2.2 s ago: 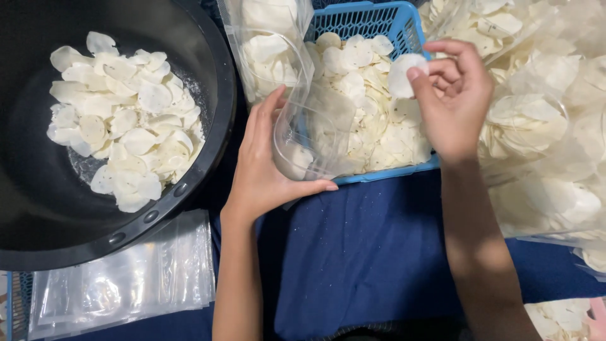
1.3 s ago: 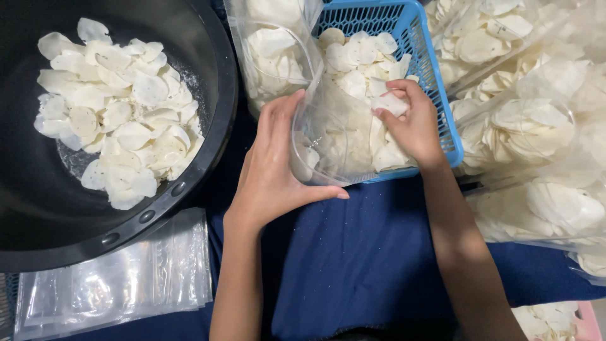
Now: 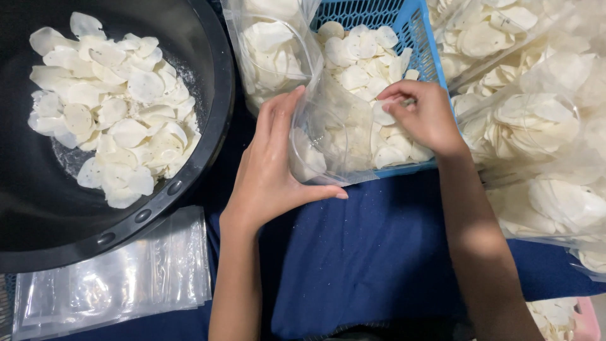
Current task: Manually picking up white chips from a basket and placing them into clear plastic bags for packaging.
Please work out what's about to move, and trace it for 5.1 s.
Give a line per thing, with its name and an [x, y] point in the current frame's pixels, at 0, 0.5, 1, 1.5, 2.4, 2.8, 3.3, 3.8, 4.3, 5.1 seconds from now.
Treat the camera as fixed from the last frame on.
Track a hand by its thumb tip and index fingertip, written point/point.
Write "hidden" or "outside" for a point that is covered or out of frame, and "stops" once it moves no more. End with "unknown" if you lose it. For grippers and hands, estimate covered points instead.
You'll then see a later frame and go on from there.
clear plastic bag, partly filled with chips: [327, 138] [327, 139] [326, 138] [326, 135] [319, 138] [317, 135] [286, 146] [288, 158] [292, 161] [299, 151]
thin white chip: [384, 111] [394, 94] hidden hidden hidden hidden hidden hidden hidden hidden
large oval white chip: hidden hidden hidden [360, 74] [351, 99] hidden hidden hidden hidden hidden
large cream chip: hidden hidden hidden hidden hidden hidden hidden hidden [329, 60] [332, 98]
left hand: [350, 199]/[303, 90] [349, 200]/[303, 90] [348, 200]/[300, 90] [346, 198]/[296, 88] [346, 195]/[283, 85] [344, 190]/[277, 82] [324, 190]/[245, 136] [324, 181]/[239, 140] [322, 181]/[247, 141] [323, 174]/[254, 137]
right hand: [389, 112]/[383, 103] [397, 102]/[399, 92] [371, 64]/[368, 60] [365, 76]/[365, 64] [367, 104]/[373, 97] [381, 93]/[376, 76] [379, 105]/[376, 96] [349, 82]/[348, 66] [326, 68]/[326, 46] [355, 96]/[356, 41]

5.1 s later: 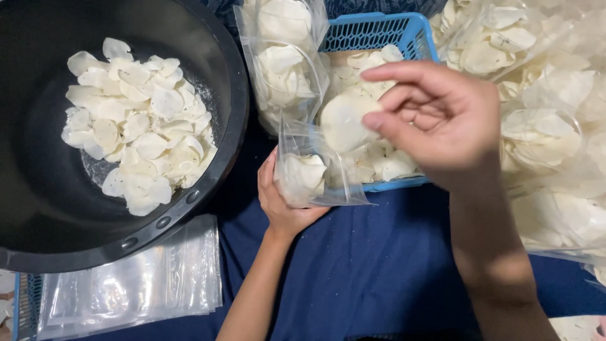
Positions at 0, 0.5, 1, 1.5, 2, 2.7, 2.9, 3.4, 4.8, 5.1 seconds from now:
clear plastic bag, partly filled with chips: [314, 169] [313, 162] [315, 161] [317, 166] [313, 162] [323, 161] [325, 157] stops
round translucent white chip: hidden hidden hidden hidden [349, 110] [389, 132] hidden hidden hidden hidden
left hand: [337, 190]/[273, 154] [341, 203]/[269, 150] [331, 191]/[275, 158] [332, 194]/[275, 162] [328, 199]/[270, 159] [335, 195]/[276, 157] stops
right hand: [370, 120]/[372, 72] [355, 117]/[350, 111] [362, 95]/[357, 87] [321, 79]/[330, 58] [349, 130]/[340, 106] [403, 114]/[393, 118] [420, 91]/[417, 86] [358, 164]/[369, 145] [397, 98]/[399, 84] [375, 94]/[371, 90]

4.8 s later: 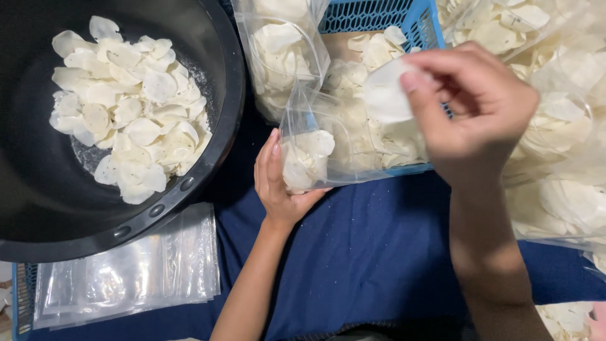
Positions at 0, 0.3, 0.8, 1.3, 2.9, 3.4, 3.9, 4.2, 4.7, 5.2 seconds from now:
clear plastic bag, partly filled with chips: [327, 144] [326, 141] [322, 141] [319, 140] [319, 141] [325, 128] [337, 154] [348, 142] [344, 141] [331, 133]
left hand: [335, 181]/[279, 144] [334, 181]/[279, 144] [331, 179]/[278, 143] [331, 179]/[273, 142] [338, 171]/[283, 136] [368, 168]/[265, 94] [369, 188]/[292, 116] [377, 180]/[314, 98] [374, 189]/[322, 88] [362, 184]/[304, 85]
right hand: [405, 78]/[408, 63] [379, 75]/[374, 71] [366, 63]/[362, 62] [309, 86]/[301, 63] [436, 28]/outside [416, 118]/[419, 98] [397, 145]/[406, 128] [410, 129]/[416, 122] [415, 111]/[413, 99] [377, 117]/[373, 105]

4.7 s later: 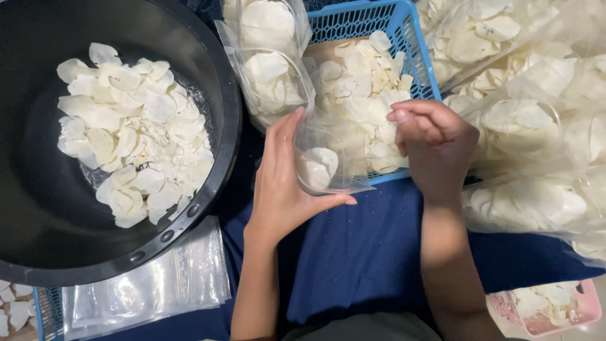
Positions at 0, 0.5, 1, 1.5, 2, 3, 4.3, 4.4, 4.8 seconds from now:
clear plastic bag, partly filled with chips: [327, 159] [313, 153] [320, 157] [321, 153] [317, 156] [316, 151] [315, 155] stops
round white chip: hidden hidden hidden [383, 127] [333, 146] hidden hidden hidden hidden
left hand: [358, 202]/[301, 111] [346, 198]/[283, 109] [353, 200]/[287, 109] [352, 200]/[282, 108] [351, 199]/[280, 108] [351, 195]/[277, 105] [348, 199]/[277, 109] stops
right hand: [396, 121]/[393, 110] [365, 118]/[360, 107] [383, 118]/[393, 99] [380, 131]/[389, 118] [367, 134]/[364, 117] [371, 119]/[372, 111] [391, 123]/[395, 114] [382, 120]/[388, 105] [385, 100]/[385, 95]

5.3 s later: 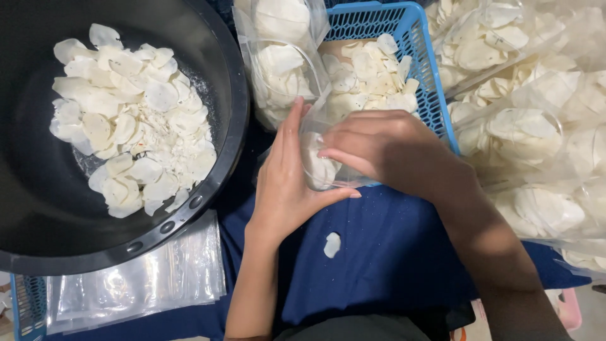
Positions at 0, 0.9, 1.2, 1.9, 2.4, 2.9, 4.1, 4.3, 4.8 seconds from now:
oval white chip: hidden hidden hidden hidden hidden hidden hidden [398, 94] [354, 138]
left hand: [361, 198]/[296, 101] [359, 193]/[278, 98] [358, 202]/[279, 97] [361, 202]/[280, 99] [358, 192]/[276, 95] [363, 196]/[280, 97] stops
right hand: [338, 151]/[336, 142] [389, 77]/[378, 75] [396, 111]/[399, 99] [323, 164]/[305, 157] [304, 158]/[293, 144] [411, 152]/[398, 137] [397, 109]/[400, 95] [405, 91]/[403, 89] [350, 135]/[343, 125]

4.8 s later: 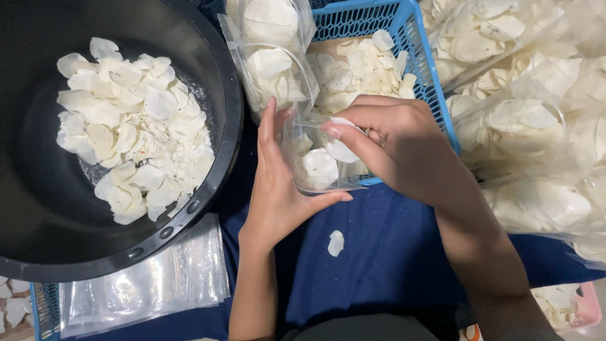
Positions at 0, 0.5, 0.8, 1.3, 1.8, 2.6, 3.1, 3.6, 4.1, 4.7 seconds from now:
clear plastic bag, partly filled with chips: [319, 156] [304, 149] [293, 161] [313, 165] [313, 168] [313, 166] [303, 167] [313, 165] stops
irregular white chip: hidden hidden [407, 125] [385, 125] hidden hidden hidden hidden hidden hidden
round cream chip: hidden hidden hidden hidden hidden [388, 98] [301, 166] hidden hidden hidden
left hand: [355, 198]/[273, 104] [344, 178]/[236, 108] [338, 195]/[246, 146] [345, 196]/[271, 156] [342, 199]/[265, 162] [343, 197]/[267, 158] [341, 196]/[266, 159] [340, 193]/[264, 158] [342, 194]/[262, 157] [341, 195]/[266, 159]
right hand: [337, 137]/[330, 128] [417, 89]/[416, 76] [407, 131]/[411, 117] [394, 126]/[404, 105] [357, 136]/[339, 126] [406, 87]/[404, 82] [329, 186]/[321, 182] [410, 85]/[396, 73] [392, 119]/[402, 107] [346, 157]/[325, 127]

